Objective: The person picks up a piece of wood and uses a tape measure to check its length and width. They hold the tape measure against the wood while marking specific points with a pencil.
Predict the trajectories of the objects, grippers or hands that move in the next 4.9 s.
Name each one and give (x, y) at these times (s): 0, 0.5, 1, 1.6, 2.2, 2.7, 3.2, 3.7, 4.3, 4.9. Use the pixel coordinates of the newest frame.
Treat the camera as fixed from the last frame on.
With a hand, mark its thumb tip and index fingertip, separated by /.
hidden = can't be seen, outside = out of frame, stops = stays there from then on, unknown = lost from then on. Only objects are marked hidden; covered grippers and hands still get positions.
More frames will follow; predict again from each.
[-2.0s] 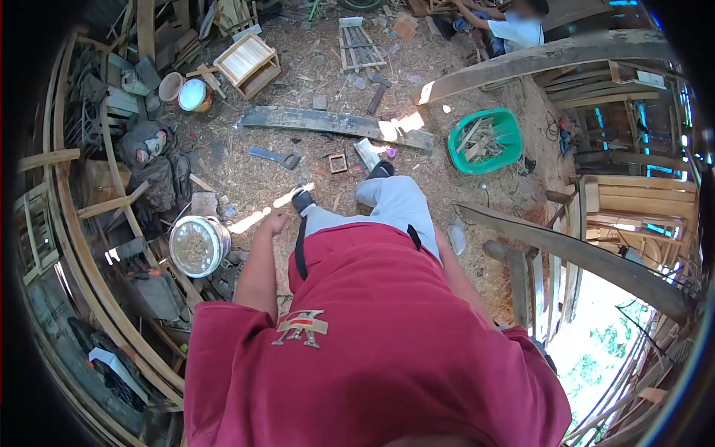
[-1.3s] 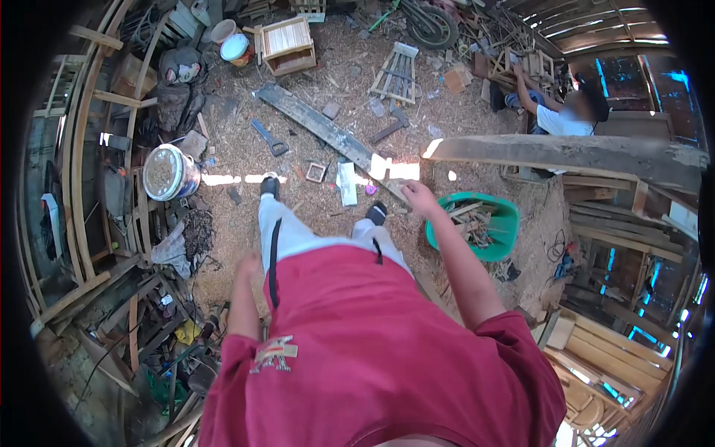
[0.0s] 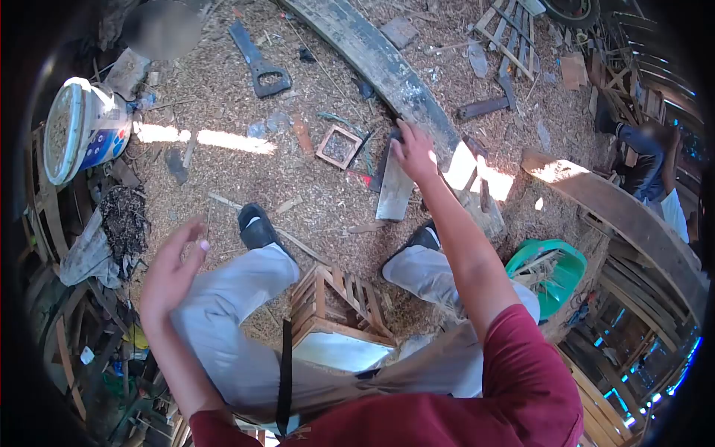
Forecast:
short white-painted wooden board: (397, 181) (399, 208) (400, 262) (375, 269) (393, 283) (365, 297) (328, 276) (348, 260) (357, 334) (466, 403)
pink and blue tape measure: (435, 202) (435, 202) (435, 202) (435, 202) (435, 202) (435, 202) (435, 202) (433, 206) (458, 234) (581, 373)
left hand: (202, 246)/(198, 217) (224, 277)/(212, 240) (298, 302)/(290, 243) (290, 299)/(280, 246) (321, 300)/(315, 263) (364, 325)/(353, 313) (318, 280)/(341, 264) (319, 250)/(418, 235) (330, 377)/(404, 319) outside/(552, 365)
right hand: (394, 144)/(400, 123) (397, 186)/(403, 176) (413, 273)/(416, 269) (370, 291)/(380, 287) (409, 294)/(413, 275) (435, 226)/(421, 224) (421, 195)/(429, 193) (424, 211)/(442, 199) (465, 224)/(455, 198) (600, 386)/(600, 371)

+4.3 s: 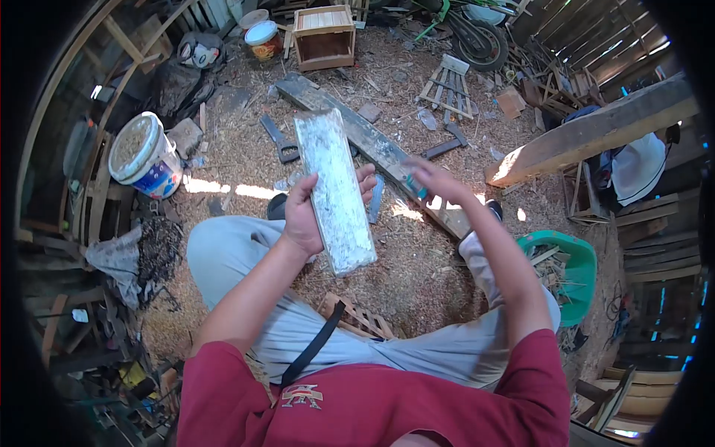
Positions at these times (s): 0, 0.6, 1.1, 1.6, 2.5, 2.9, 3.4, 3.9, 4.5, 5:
short white-painted wooden board: (336, 190) (371, 116) (364, 144) (392, 119) (430, 127) (424, 134) (411, 157) (411, 181) (420, 189) (360, 141)
pink and blue tape measure: (416, 187) (504, 144) (585, 115) (514, 119) (521, 117) (453, 130) (441, 139) (444, 148) (438, 170) (459, 188)
left hand: (313, 172)/(361, 166) (358, 89)/(408, 96) (344, 106)/(360, 128) (375, 73)/(401, 92) (431, 126)/(426, 121) (416, 115)/(409, 107) (407, 125)/(386, 100) (413, 144)/(415, 149) (425, 154)/(426, 162) (340, 101)/(351, 104)
right hand: (413, 171)/(404, 163) (530, 135)/(500, 119) (613, 130)/(570, 92) (541, 109)/(511, 115) (515, 111)/(524, 102) (440, 138)/(458, 116) (431, 148)/(443, 125) (436, 161)/(442, 139) (431, 178)/(436, 145) (453, 200)/(454, 177)

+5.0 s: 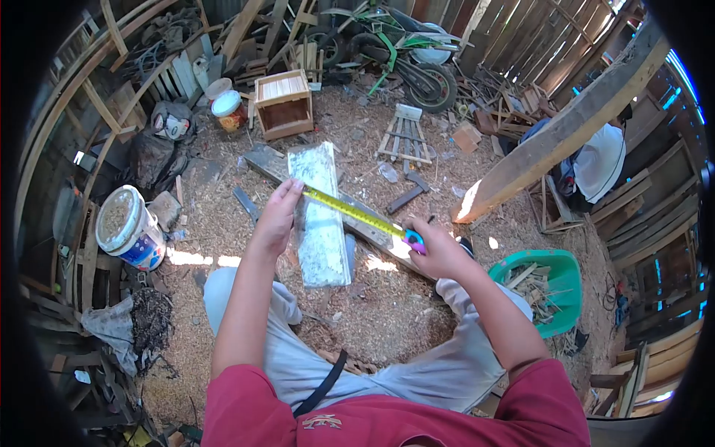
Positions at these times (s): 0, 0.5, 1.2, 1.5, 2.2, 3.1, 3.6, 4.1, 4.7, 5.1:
short white-painted wooden board: (320, 215) (275, 223) (279, 227) (280, 230) (262, 222) (238, 182) (247, 186) (252, 188) (258, 189) (259, 190)
pink and blue tape measure: (414, 240) (421, 262) (410, 279) (403, 289) (395, 264) (362, 276) (354, 275) stops
left hand: (298, 181)/(308, 181) (254, 193)/(263, 189) (257, 196)/(267, 194) (257, 200)/(266, 197) (227, 195)/(225, 184) (216, 175)/(216, 166) (214, 181)/(213, 168) (218, 180)/(221, 169) (224, 180)/(225, 168) (224, 180)/(227, 170)
right hand: (410, 252)/(409, 231) (411, 262)/(414, 262) (402, 279)/(407, 278) (393, 289)/(399, 290) (383, 264)/(392, 272) (350, 262)/(357, 274) (342, 262)/(352, 274) stops

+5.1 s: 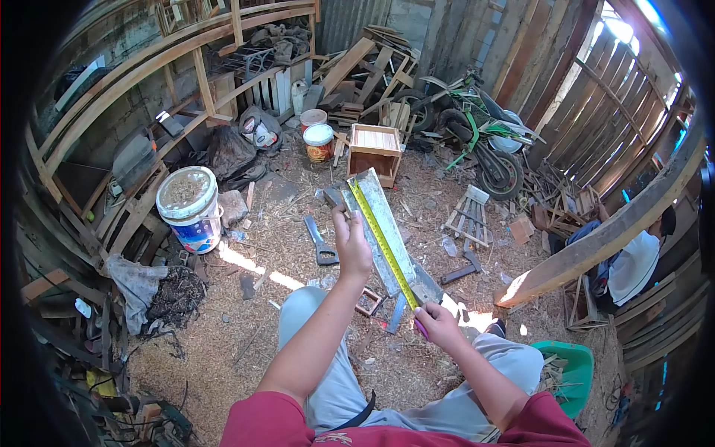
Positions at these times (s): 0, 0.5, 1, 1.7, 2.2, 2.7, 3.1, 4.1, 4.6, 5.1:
short white-painted wooden board: (379, 231) (379, 233) (380, 234) (384, 238) (382, 240) (383, 243) (387, 244) (395, 252) (400, 255) (410, 255)
pink and blue tape measure: (423, 324) (421, 324) (419, 325) (413, 326) (413, 326) (411, 324) (412, 322) (413, 322) (423, 321) (438, 315)
left hand: (352, 212)/(353, 203) (351, 212)/(354, 204) (351, 211)/(354, 204) (351, 211)/(357, 206) (349, 211)/(358, 209) (348, 211)/(360, 209) (353, 213)/(363, 211) (364, 224)/(372, 222) (368, 230)/(376, 224) (386, 234)/(387, 232)
right hand: (415, 309)/(418, 324) (415, 311)/(417, 325) (412, 312)/(414, 326) (408, 315)/(412, 329) (408, 314)/(408, 328) (408, 315)/(407, 325) (407, 315)/(407, 325) (419, 300)/(413, 309) (428, 297)/(420, 307) (442, 292)/(434, 299)

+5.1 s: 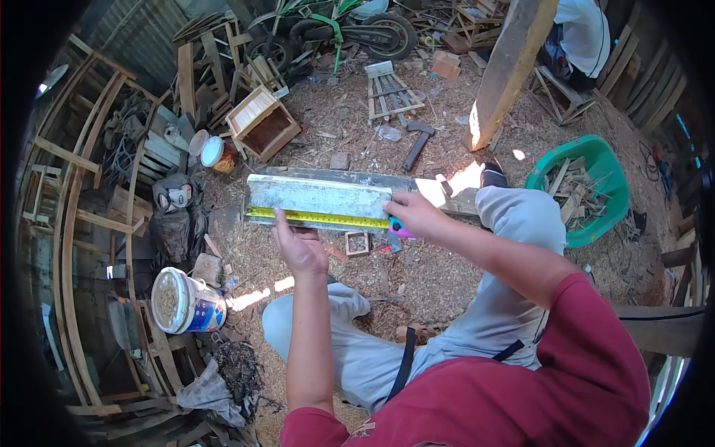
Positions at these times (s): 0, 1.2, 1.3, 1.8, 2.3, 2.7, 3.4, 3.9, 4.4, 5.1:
short white-painted wooden board: (320, 202) (333, 188) (334, 188) stops
pink and blue tape measure: (400, 227) (431, 199) (432, 199) (433, 198) stops
left hand: (276, 211)/(281, 204) (321, 214)/(300, 198) (322, 215)/(301, 198) (325, 212)/(293, 196) stops
right hand: (382, 204)/(385, 214) (414, 175)/(417, 184) (414, 174)/(418, 183) (413, 175)/(416, 184) (416, 176)/(420, 185) stops

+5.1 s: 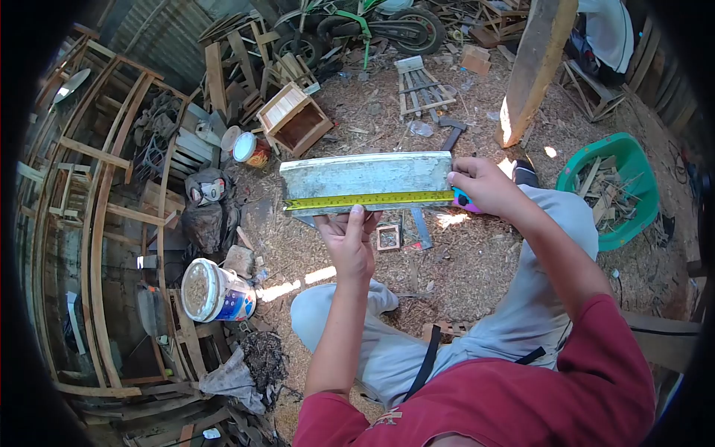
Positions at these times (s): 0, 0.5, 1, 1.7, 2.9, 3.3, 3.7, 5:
short white-painted wooden board: (366, 182) (368, 184) (369, 183) (372, 184) (381, 186) stops
left hand: (356, 208)/(324, 191) (356, 209)/(330, 192) (358, 208)/(332, 190) (362, 208)/(338, 193) (376, 208)/(354, 210) (376, 209)/(355, 208) stops
right hand: (448, 176)/(449, 182) (446, 178)/(449, 185) (446, 171)/(454, 186) (447, 169)/(456, 184) (453, 179)/(464, 187) (453, 181)/(463, 188) stops

